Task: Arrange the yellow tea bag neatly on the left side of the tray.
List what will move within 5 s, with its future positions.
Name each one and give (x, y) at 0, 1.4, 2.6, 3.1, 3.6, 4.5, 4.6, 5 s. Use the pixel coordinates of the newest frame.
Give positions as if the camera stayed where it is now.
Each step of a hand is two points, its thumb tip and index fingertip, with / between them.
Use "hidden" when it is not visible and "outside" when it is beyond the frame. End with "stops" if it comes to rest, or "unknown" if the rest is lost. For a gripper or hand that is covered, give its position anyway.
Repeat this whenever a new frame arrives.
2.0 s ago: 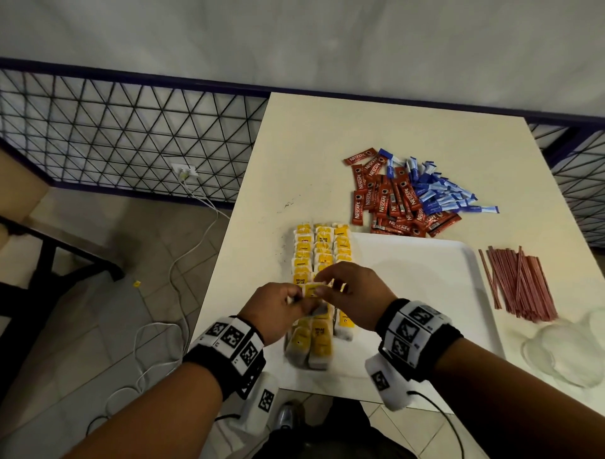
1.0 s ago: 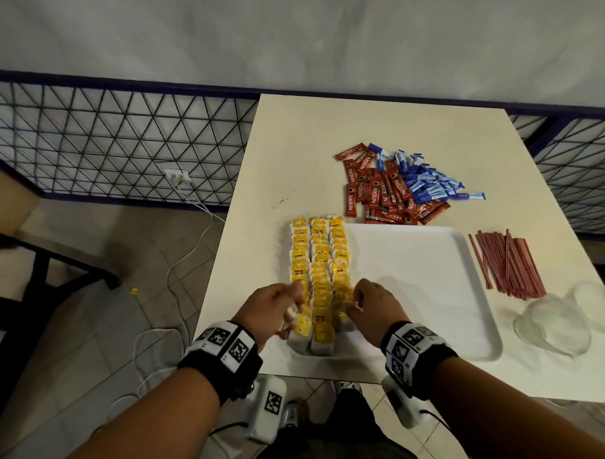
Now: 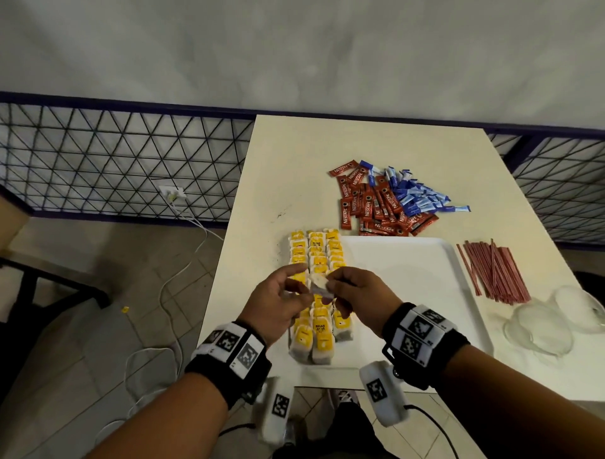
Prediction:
yellow tea bag: (320, 283) (353, 334) hidden (350, 331) stops
left hand: (309, 295)/(309, 267) (319, 323)/(316, 325) (315, 325)/(314, 330) (317, 323)/(316, 327) (314, 325)/(312, 329) (270, 269)/(307, 287) (273, 268)/(314, 281) (286, 261)/(322, 271)
right hand: (328, 284)/(327, 291) (352, 319)/(346, 323) (341, 344)/(337, 329) (337, 353)/(334, 321) (342, 299)/(347, 273) (336, 277)/(326, 264) (331, 288)/(316, 279) (332, 291)/(331, 286)

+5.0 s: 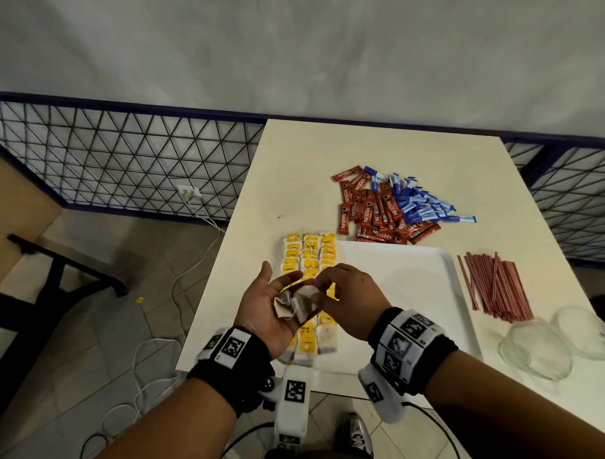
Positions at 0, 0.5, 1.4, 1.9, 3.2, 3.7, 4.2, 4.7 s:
yellow tea bag: (305, 300) (312, 290) (336, 337) (328, 336) hidden hidden (330, 344) hidden
yellow tea bag: hidden hidden hidden hidden (328, 338) (316, 323) (315, 317) (327, 321)
handful of yellow tea bags: (285, 305) hidden hidden hidden (300, 336) hidden hidden hidden
left hand: (269, 261)/(305, 273) (320, 300)/(321, 297) (310, 331)/(308, 323) (301, 329)/(296, 324) (276, 288)/(313, 311) (318, 339)/(314, 290) (326, 323)/(305, 289) (333, 321)/(328, 316)
right hand: (312, 293)/(312, 288) (313, 285)/(312, 289) (337, 336)/(342, 341) (329, 334)/(331, 333) (313, 348)/(295, 324) (317, 324)/(313, 294) (322, 316)/(314, 310) (324, 328)/(334, 328)

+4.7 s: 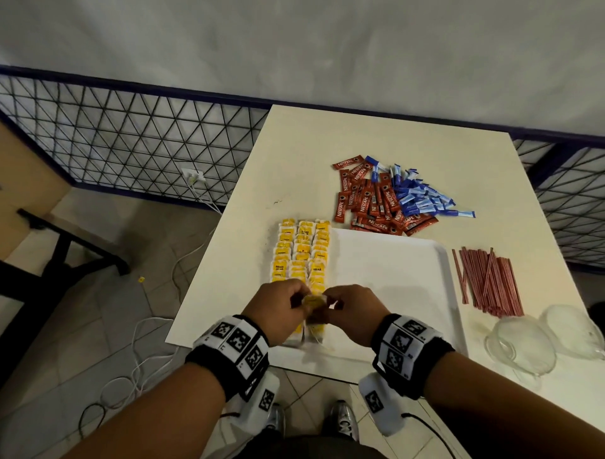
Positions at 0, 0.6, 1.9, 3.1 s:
yellow tea bag: (314, 304) (316, 328) (315, 335) (315, 335)
left hand: (318, 304)/(314, 299) (282, 313)/(278, 311) (283, 264)/(273, 264) (275, 311)/(272, 305)
right hand: (310, 310)/(319, 311) (329, 334)/(327, 333) (322, 270)/(331, 259) (319, 295)/(326, 306)

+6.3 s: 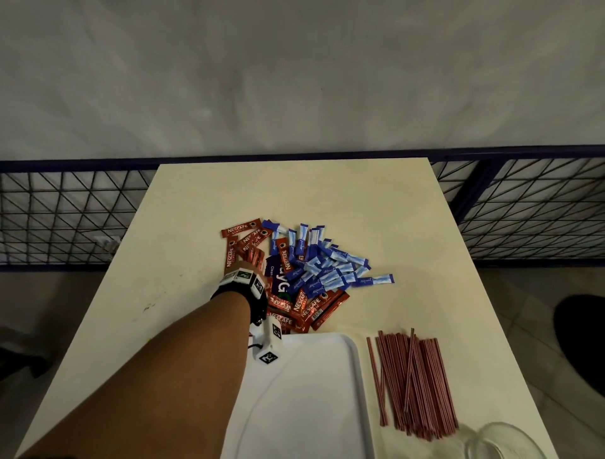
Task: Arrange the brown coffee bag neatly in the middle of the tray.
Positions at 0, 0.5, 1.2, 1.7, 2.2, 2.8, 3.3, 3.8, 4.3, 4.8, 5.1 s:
bunch of brown Nescafe sachets: hidden hidden (79, 431) outside (23, 424) (70, 424) (78, 390) (32, 430) (15, 440) (87, 421) (49, 413)
brown Nescafe sachet: hidden hidden outside (156, 401) (221, 361) (115, 427) stops
brown Nescafe sachet: hidden hidden hidden hidden hidden (49, 420) (65, 406) (209, 392) (210, 381) outside outside

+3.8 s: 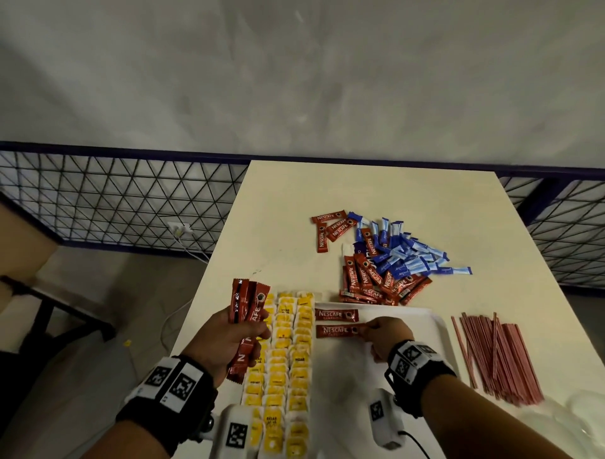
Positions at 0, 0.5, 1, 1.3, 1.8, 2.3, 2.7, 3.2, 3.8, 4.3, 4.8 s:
bunch of brown Nescafe sachets: (246, 322) (238, 326) (284, 321) (251, 315) (272, 294) (268, 290) (263, 282) (252, 303) (240, 312) (278, 321) (257, 313)
brown Nescafe sachet: hidden hidden hidden (309, 281) (294, 295) (321, 316) (316, 297) (347, 336) (335, 335) stops
brown Nescafe sachet: hidden hidden hidden hidden hidden hidden hidden hidden hidden (293, 312) (337, 311)
left hand: (264, 326)/(267, 317) (256, 331)/(260, 321) (299, 353)/(296, 340) (271, 315)/(272, 310) (290, 303)/(284, 301) (300, 292)/(287, 303) (289, 279)/(285, 279) (273, 299)/(272, 306) (262, 308)/(260, 312) (300, 334)/(293, 332) (280, 308)/(278, 312)
right hand: (359, 328)/(363, 337) (351, 318)/(364, 333) (291, 292)/(293, 293) (318, 274)/(319, 278) (312, 282)/(317, 269) (315, 284)/(305, 280) (318, 279)/(321, 282) (368, 335)/(371, 342) (344, 330)/(360, 343) (302, 299)/(304, 303) (363, 314)/(360, 320)

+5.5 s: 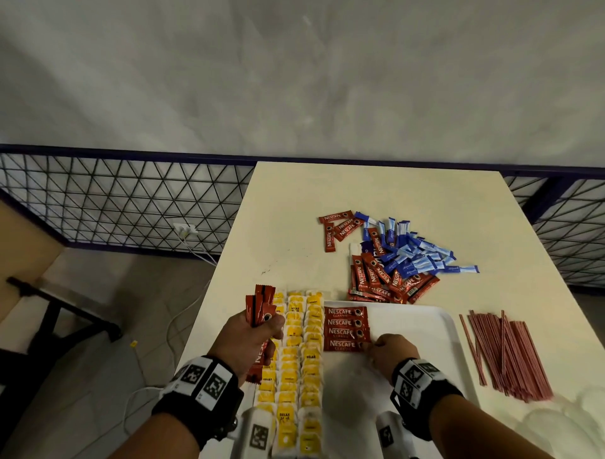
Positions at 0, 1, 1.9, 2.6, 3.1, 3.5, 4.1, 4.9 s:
bunch of brown Nescafe sachets: (260, 322) (281, 324) (263, 308) (283, 303) (265, 324) (258, 326) (269, 336) (295, 331)
brown Nescafe sachet: hidden (309, 304) (320, 286) (350, 316) (346, 357) stops
brown Nescafe sachet: hidden hidden (274, 285) (296, 289) (280, 310) (273, 312) (287, 324) (331, 317)
left hand: (281, 316)/(279, 316) (305, 329)/(302, 326) (275, 296)/(285, 298) (296, 299)/(302, 312) (278, 323)/(283, 328) (272, 325)/(277, 328) (285, 336)/(290, 336) (318, 323)/(327, 319)
right hand: (364, 341)/(372, 355) (325, 286)/(325, 297) (345, 284)/(336, 279) (377, 317)/(375, 316) (359, 355)/(372, 360) (358, 350)/(375, 359) (343, 317)/(355, 330) (355, 302)/(352, 322)

